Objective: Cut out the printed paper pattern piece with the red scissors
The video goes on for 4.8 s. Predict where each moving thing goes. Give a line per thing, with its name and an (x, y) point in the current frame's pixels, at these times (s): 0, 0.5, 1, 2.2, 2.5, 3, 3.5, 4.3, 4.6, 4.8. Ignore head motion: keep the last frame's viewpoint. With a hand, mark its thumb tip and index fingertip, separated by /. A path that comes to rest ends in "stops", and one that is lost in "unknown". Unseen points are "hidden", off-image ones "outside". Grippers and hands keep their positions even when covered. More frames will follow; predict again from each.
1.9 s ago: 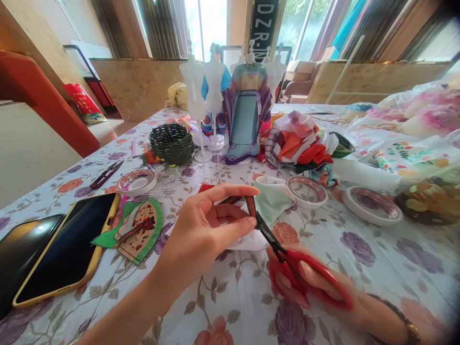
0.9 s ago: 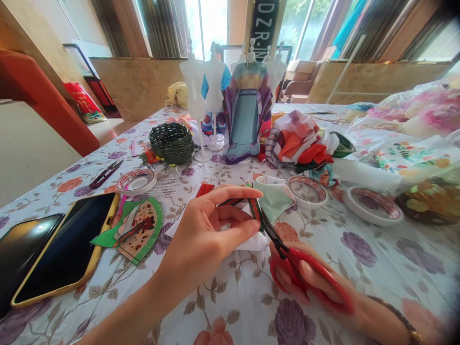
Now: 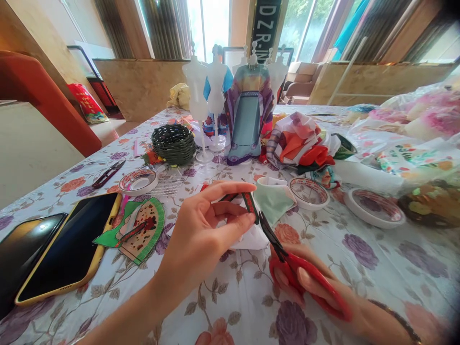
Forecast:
right hand: (290, 269)/(277, 274) (279, 263)/(292, 283) (276, 266)/(286, 286) (284, 264)/(293, 283) (284, 264)/(299, 285) (285, 267)/(292, 282) (284, 271)/(281, 278) (286, 268)/(276, 273) (287, 269)/(282, 279) (287, 269)/(296, 284)

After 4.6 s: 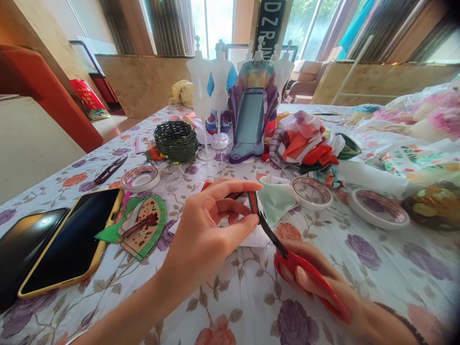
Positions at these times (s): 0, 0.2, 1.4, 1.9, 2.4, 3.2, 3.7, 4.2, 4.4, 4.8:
left hand: (263, 214)/(265, 192) (262, 214)/(266, 192) (264, 215)/(263, 192) (264, 215)/(263, 193) (264, 216)/(263, 192) (267, 215)/(266, 191) (269, 217)/(269, 192) (269, 221)/(271, 197) stops
right hand: (291, 267)/(284, 277) (291, 267)/(299, 283) (291, 268)/(294, 279) (292, 268)/(294, 279) (292, 267)/(292, 286) (298, 266)/(275, 272) (304, 268)/(273, 274) (303, 262)/(272, 256) (300, 262)/(270, 249) (298, 262)/(283, 276)

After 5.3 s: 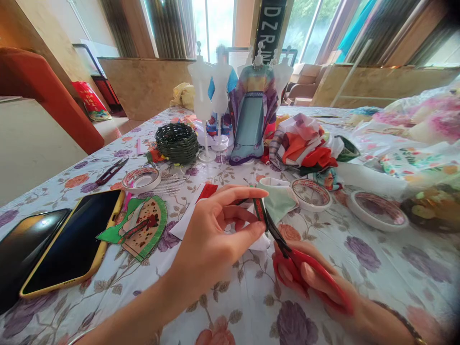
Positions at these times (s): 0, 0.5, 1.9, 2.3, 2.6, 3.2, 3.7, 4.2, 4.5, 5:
left hand: (270, 221)/(272, 198) (270, 220)/(271, 198) (269, 224)/(271, 200) (271, 223)/(273, 199) (270, 223)/(272, 199) (265, 213)/(268, 199) (266, 214)/(270, 199) stops
right hand: (296, 262)/(281, 274) (296, 265)/(271, 256) (297, 262)/(269, 257) (299, 263)/(271, 254) (299, 264)/(271, 257) (293, 268)/(300, 287) (295, 271)/(293, 289) (298, 266)/(270, 254) (298, 265)/(267, 254) (298, 266)/(268, 266)

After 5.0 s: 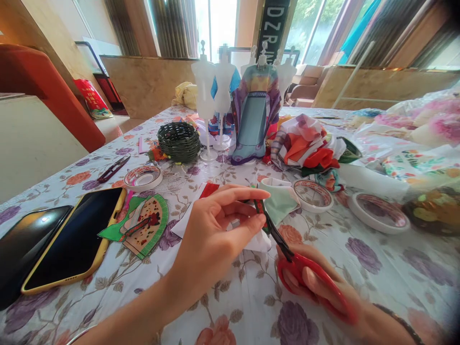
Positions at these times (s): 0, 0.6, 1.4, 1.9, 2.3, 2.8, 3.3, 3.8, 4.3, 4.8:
right hand: (300, 266)/(269, 266) (300, 267)/(273, 269) (301, 268)/(273, 273) (300, 270)/(277, 280) (302, 268)/(270, 258) (301, 266)/(271, 264) (299, 266)/(271, 256) (296, 266)/(275, 270) (297, 268)/(286, 279) (297, 268)/(290, 281)

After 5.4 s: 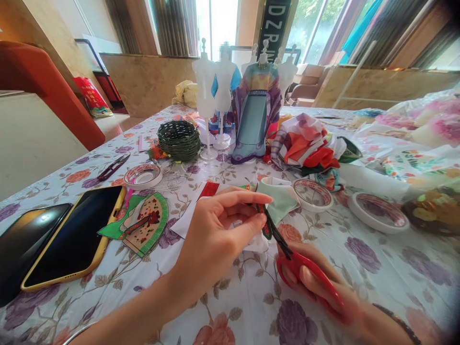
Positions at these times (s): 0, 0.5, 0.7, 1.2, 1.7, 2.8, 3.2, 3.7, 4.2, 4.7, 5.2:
small red and green printed paper piece: (262, 212) (260, 208) (259, 206) (255, 202) stops
left hand: (272, 216)/(277, 206) (269, 214)/(274, 200) (269, 214)/(271, 197) (265, 210)/(268, 187) (266, 210)/(268, 187) (264, 214)/(271, 190) (266, 213)/(271, 189) (266, 214)/(269, 189) (263, 214)/(270, 189) (265, 213)/(270, 189) (259, 212)/(267, 189)
right hand: (296, 267)/(283, 278) (296, 268)/(296, 284) (296, 268)/(295, 281) (291, 267)/(295, 282) (291, 267)/(299, 283) (289, 268)/(288, 282) (292, 270)/(299, 288) (289, 266)/(299, 281) (289, 269)/(300, 282) (291, 269)/(302, 285) (274, 268)/(295, 280)

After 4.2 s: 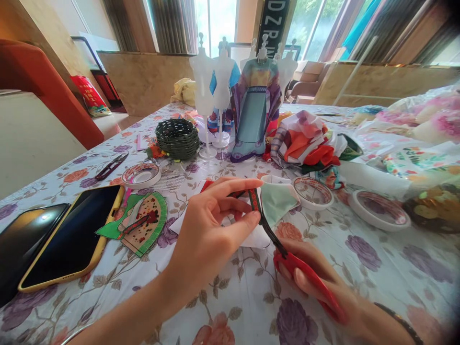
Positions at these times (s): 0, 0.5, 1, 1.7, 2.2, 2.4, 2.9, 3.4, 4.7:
right hand: (288, 268)/(300, 281) (291, 269)/(302, 284) (274, 267)/(295, 279) (271, 266)/(298, 276) (272, 265)/(297, 278) (274, 264)/(301, 279) (275, 264)/(295, 275) (273, 266)/(295, 277) (279, 267)/(294, 278)

